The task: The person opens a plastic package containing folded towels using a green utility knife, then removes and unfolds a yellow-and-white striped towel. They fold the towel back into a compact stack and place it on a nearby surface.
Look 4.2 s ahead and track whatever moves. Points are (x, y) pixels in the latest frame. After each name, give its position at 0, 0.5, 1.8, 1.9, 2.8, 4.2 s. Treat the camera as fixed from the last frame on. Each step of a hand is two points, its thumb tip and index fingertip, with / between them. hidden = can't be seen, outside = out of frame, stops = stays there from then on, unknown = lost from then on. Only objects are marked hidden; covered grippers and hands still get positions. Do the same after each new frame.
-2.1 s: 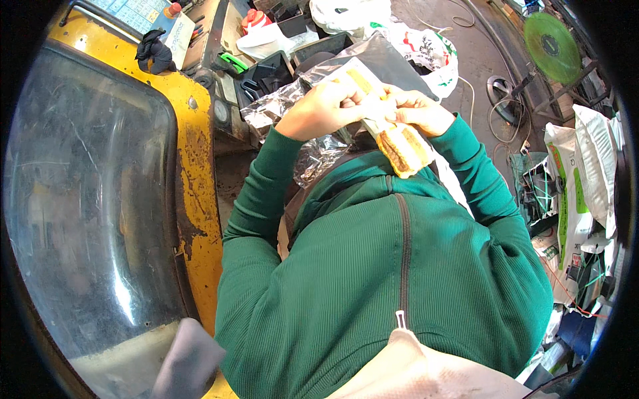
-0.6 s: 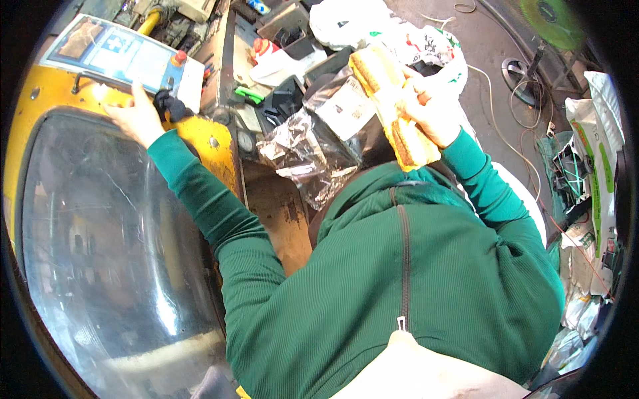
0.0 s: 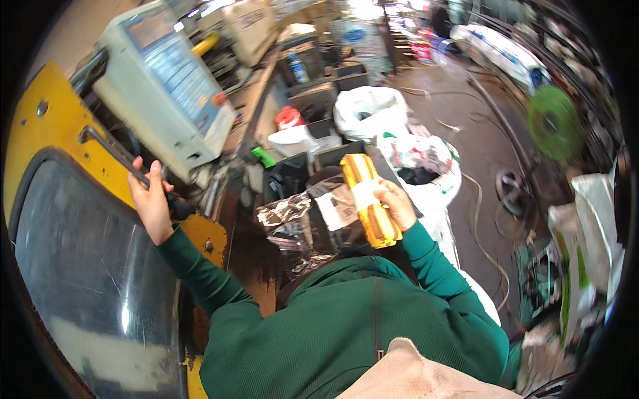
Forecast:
yellow and brown striped towel: (369, 199) (362, 175) (361, 190) (366, 185) (361, 184) (394, 170)
white paper band: (367, 194) (360, 171) (362, 189) (367, 184) (360, 181) (394, 166)
yellow sliding machine door with window: (100, 269) (86, 380) (68, 333) (68, 333) hidden (139, 201)
left hand: (153, 157)/(143, 155) (73, 264)/(57, 280) (74, 218)/(73, 225) (83, 206)/(82, 212) unknown
right hand: (380, 191)/(373, 182) (372, 167)/(359, 166) (371, 179)/(362, 180) (381, 173)/(373, 174) (375, 173)/(362, 172) (404, 164)/(399, 159)

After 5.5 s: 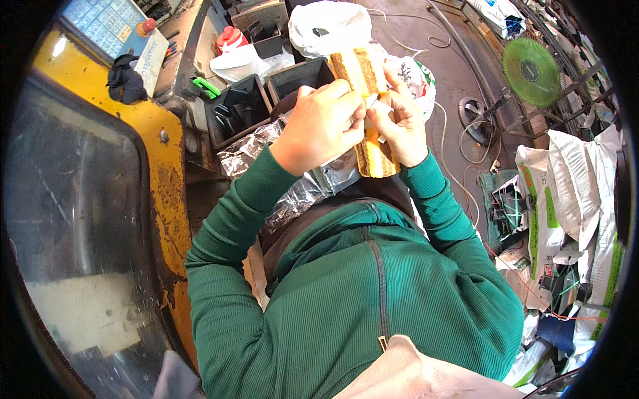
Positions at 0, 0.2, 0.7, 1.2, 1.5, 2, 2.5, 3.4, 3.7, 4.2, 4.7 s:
yellow and brown striped towel: (367, 112) (368, 126) (359, 142) (362, 141) (360, 149) (354, 158) (362, 148) (365, 158) (363, 156) (364, 144) (397, 128)
white paper band: (370, 105) (370, 116) (360, 141) (362, 140) (361, 146) (355, 154) (360, 146) (361, 160) (355, 149) (313, 139) (212, 144)
left hand: (360, 128)/(356, 120) (361, 145)/(358, 130) (350, 146)/(350, 138) (354, 149)/(356, 141) (347, 157)/(351, 152) (346, 166)/(345, 161) (352, 155)/(356, 146) (342, 173)/(343, 167) (331, 166)/(330, 148) (322, 157)/(330, 147) (237, 140)/(231, 118)
right hand: (370, 112)/(375, 116) (372, 120)/(374, 124) (365, 132)/(353, 117) (363, 128)/(357, 121) (359, 136)/(353, 103) (357, 142)/(346, 133) (362, 132)/(353, 108) (371, 138)/(353, 135) (387, 128)/(371, 124) (377, 145)/(371, 123) (411, 141)/(380, 117)

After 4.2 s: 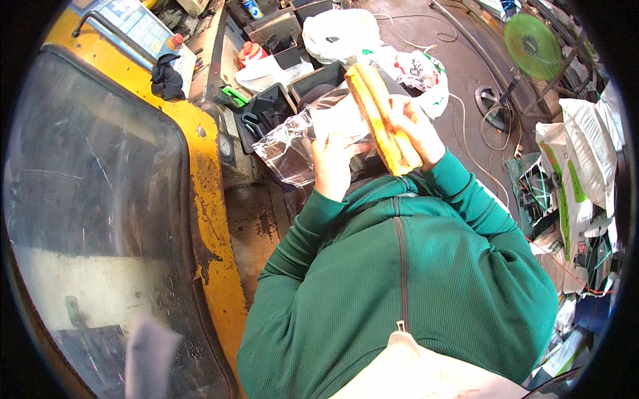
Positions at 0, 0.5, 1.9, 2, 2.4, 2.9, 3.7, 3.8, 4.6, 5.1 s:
yellow and brown striped towel: (382, 120) (409, 102) (358, 127) (360, 122) (365, 119) (378, 117) (359, 116) (358, 117) (366, 136) (356, 148)
white paper band: (337, 120) (248, 125) (332, 198) (327, 194) (315, 175) (340, 190) (291, 179) (291, 180) (301, 176) (270, 173)
left hand: (347, 134)/(353, 126) (270, 121)/(264, 104) (324, 120)/(339, 102) (319, 118)/(334, 100) (307, 116)/(300, 99) (359, 126)/(353, 110) (286, 117)/(284, 106) (285, 117)/(282, 105) (318, 173)/(305, 143) (290, 177)/(273, 169)
right hand: (393, 117)/(387, 102) (422, 109)/(394, 96) (391, 116)/(383, 85) (399, 110)/(388, 91) (403, 101)/(398, 99) (405, 101)/(396, 94) (390, 99)/(387, 82) (388, 99)/(385, 86) (373, 228)/(363, 229) (319, 89)/(316, 79)

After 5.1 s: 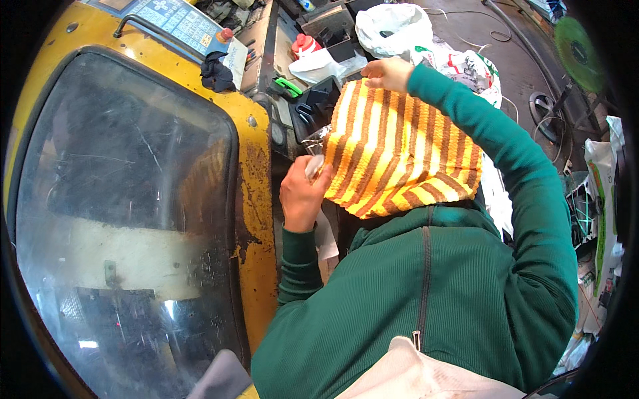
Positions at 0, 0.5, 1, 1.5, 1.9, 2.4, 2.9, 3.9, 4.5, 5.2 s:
yellow and brown striped towel: (401, 150) (396, 153) (393, 156) (396, 157) (397, 155) (383, 132) (366, 14) (384, 70) (388, 94) (362, 108)
white paper band: (316, 168) (323, 171) (325, 180) (314, 183) (311, 183) (261, 158) (189, 139) (136, 80) (229, 112) (226, 109)
left hand: (334, 173)/(319, 164) (332, 174)/(326, 166) (340, 188)/(330, 172) (335, 191)/(322, 167) (330, 188)/(319, 169) (283, 157)/(282, 149) (139, 67)/(135, 64) (163, 63)/(167, 59) (240, 55)/(238, 56) (254, 34)/(254, 38)
right hand: (367, 88)/(365, 77) (349, 105)/(350, 95) (345, 107)/(349, 100) (351, 96)/(343, 91) (367, 78)/(360, 71) outside unknown

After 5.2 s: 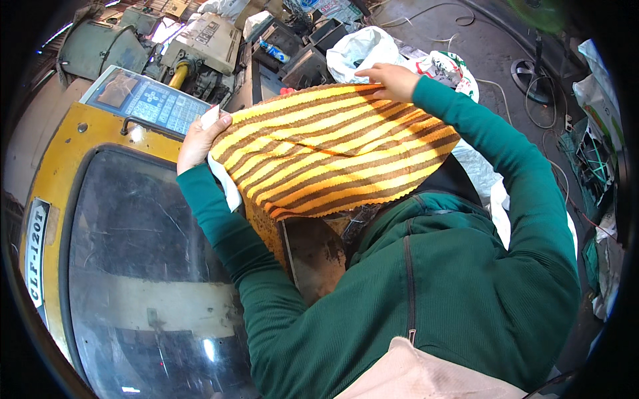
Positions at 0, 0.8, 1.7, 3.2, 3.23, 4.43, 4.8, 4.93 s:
yellow and brown striped towel: (334, 150) (419, 80) (365, 129) (212, 87) (210, 78) (237, 90) (278, 121) (347, 117)
white paper band: (224, 180) (310, 147) (231, 137) (129, 146) (124, 140) (154, 123) (225, 108) (249, 105)
left hand: (227, 116)/(230, 117) (314, 99)/(320, 92) (249, 129)/(248, 127) (113, 101)/(114, 101) (112, 105)/(112, 105) (123, 95)/(120, 94) outside outside
right hand: (375, 91)/(360, 75) outside (410, 3)/outside outside/(263, 5) (267, 3)/(259, 8) (283, 37)/(277, 38) (381, 92)/(358, 89) (435, 103)/(417, 97)

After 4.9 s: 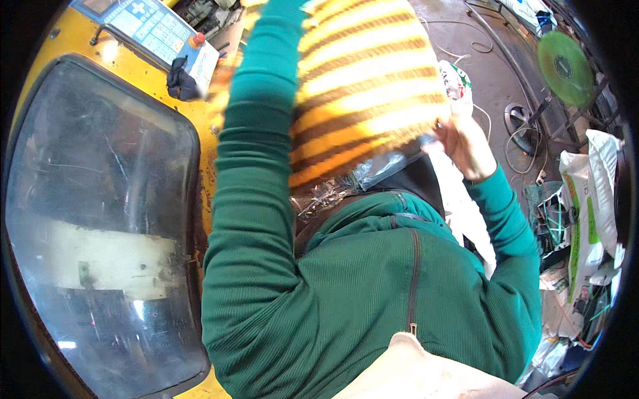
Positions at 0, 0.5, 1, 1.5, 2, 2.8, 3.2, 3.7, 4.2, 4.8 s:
yellow and brown striped towel: (349, 90) (366, 134) (353, 134) (346, 130) (343, 132) (357, 117) (366, 106) (380, 108) (337, 48) (318, 38)
white paper band: (242, 41) (316, 63) (272, 159) (288, 220) (295, 207) (281, 178) (281, 173) (277, 167) (254, 76) (253, 54)
left hand: outside (340, 17)/(341, 14) (287, 166)/(280, 159) (293, 183)/(298, 177) (290, 171)/(290, 157) (281, 130)/(288, 116) (277, 102)/(287, 92) (273, 98)/(284, 90) (241, 12)/(248, 9) (243, 15)/(245, 11)
right hand: (452, 116)/(431, 100) (455, 173)/(454, 165) (341, 166)/(333, 147) (312, 145)/(312, 140) (309, 147)/(307, 143) (389, 148)/(380, 123) (445, 148)/(443, 137) (455, 147)/(450, 142) (440, 31)/(433, 23) outside

